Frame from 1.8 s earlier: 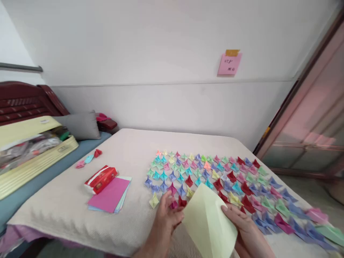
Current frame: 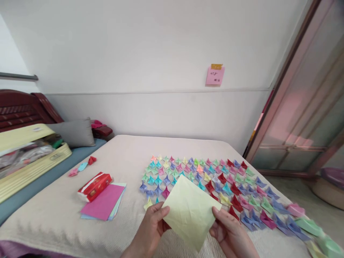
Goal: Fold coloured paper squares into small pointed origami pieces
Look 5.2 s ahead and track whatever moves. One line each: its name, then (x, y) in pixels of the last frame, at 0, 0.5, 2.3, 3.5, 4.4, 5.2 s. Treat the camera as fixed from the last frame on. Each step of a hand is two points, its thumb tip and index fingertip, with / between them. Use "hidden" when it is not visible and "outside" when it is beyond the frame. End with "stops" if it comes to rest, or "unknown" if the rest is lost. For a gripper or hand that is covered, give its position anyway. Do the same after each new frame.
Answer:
pale yellow paper square: (191, 211) (189, 206) (181, 219) (192, 220) (193, 219) (194, 216)
left hand: (171, 206)/(177, 205) (168, 206)/(173, 206) (167, 208)/(175, 199) (173, 207)/(180, 197) (167, 201)/(184, 200) (174, 207)/(179, 200)
right hand: (211, 206)/(208, 209) (212, 213)/(209, 211) (208, 230)/(203, 212) (208, 218)/(201, 205) stops

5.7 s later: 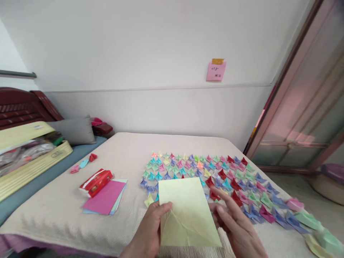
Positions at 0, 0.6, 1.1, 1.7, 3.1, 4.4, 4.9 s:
pale yellow paper square: (186, 212) (189, 210) (192, 202) (185, 205) (182, 206) (189, 213) (182, 203)
left hand: (173, 204)/(177, 198) (177, 206)/(180, 203) (174, 201)/(185, 204) (172, 200)/(176, 196) (178, 207)/(181, 200) (188, 228)/(189, 206) (179, 210)/(179, 196)
right hand: (217, 205)/(209, 191) (208, 209)/(207, 217) (211, 204)/(216, 218) (202, 212)/(207, 206) (221, 222)/(212, 221) (197, 216)/(195, 201) (261, 195)/(293, 186)

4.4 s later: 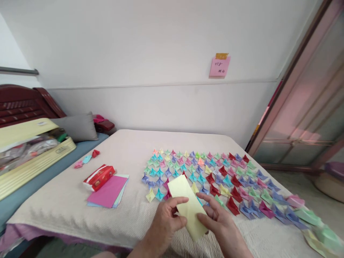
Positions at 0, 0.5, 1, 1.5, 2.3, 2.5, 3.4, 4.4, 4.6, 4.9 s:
pale yellow paper square: (189, 206) (182, 197) (183, 199) (183, 193) (189, 202) (190, 201) (192, 203) (194, 208) stops
left hand: (188, 221)/(189, 200) (180, 204)/(180, 191) (184, 211)/(182, 192) (184, 207)/(186, 200) (192, 212)/(170, 180) (190, 211)/(176, 183) (189, 219)/(193, 216) (197, 219)/(197, 212) (194, 217)/(194, 209) (194, 216)/(193, 211)
right hand: (197, 210)/(195, 196) (262, 190)/(294, 182) (200, 218)/(191, 208) (199, 209)/(200, 221) (196, 209)/(194, 209) (198, 207)/(197, 214) (208, 220)/(204, 220) (210, 215)/(208, 205) (213, 218)/(210, 210) (211, 220)/(207, 214)

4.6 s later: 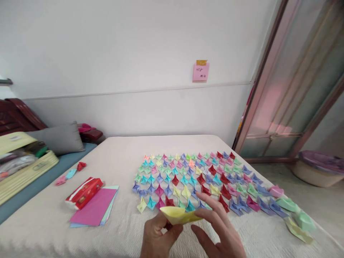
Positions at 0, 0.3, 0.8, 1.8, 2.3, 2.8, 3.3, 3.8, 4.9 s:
pale yellow paper square: (180, 215) (181, 216) (179, 219) (181, 214) (183, 221) (186, 226) (182, 224) (182, 222) (178, 218)
left hand: (182, 224)/(183, 215) (182, 223)/(181, 217) (183, 220)/(182, 218) (181, 224)/(186, 224) (183, 236)/(180, 240) (181, 219)/(179, 226) (176, 221)/(178, 218) (176, 220)/(176, 213) (174, 225)/(168, 197)
right hand: (199, 222)/(195, 215) (197, 225)/(192, 219) (198, 224)/(192, 226) (193, 221)/(190, 227) (188, 227)/(194, 238) (187, 229)/(183, 236) (193, 225)/(189, 227) (191, 219)/(189, 221) (188, 221)/(192, 228)

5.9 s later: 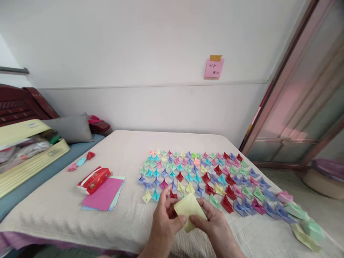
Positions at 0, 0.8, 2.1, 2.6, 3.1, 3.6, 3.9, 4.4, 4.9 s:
pale yellow paper square: (190, 210) (184, 204) (178, 203) hidden hidden hidden (192, 186) (189, 200) (188, 201)
left hand: (188, 215)/(171, 187) (188, 218)/(181, 195) (176, 212)/(179, 206) (165, 194)/(169, 204) (179, 221)/(174, 224) (181, 192)/(182, 199) (183, 193)/(178, 186) (187, 203)/(187, 196) (190, 206)/(188, 196)
right hand: (190, 215)/(189, 207) (192, 209)/(192, 206) (179, 206)/(182, 194) unknown

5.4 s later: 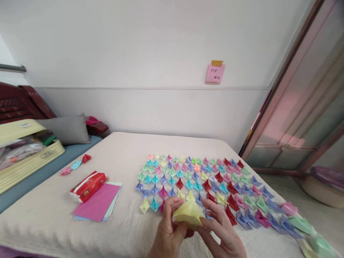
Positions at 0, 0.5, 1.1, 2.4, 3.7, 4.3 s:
pale yellow paper square: (189, 213) (193, 218) (191, 220) (192, 220) (194, 222) (194, 231)
left hand: (187, 217)/(182, 201) (189, 221)/(188, 213) (187, 223)/(189, 222) (183, 224)/(188, 228) (199, 239)/(187, 211) (186, 217)/(180, 205)
right hand: (201, 225)/(199, 226) (200, 221)/(201, 215) (192, 218)/(194, 230) (202, 226)/(197, 232) (195, 223)/(191, 225) (191, 226)/(187, 229)

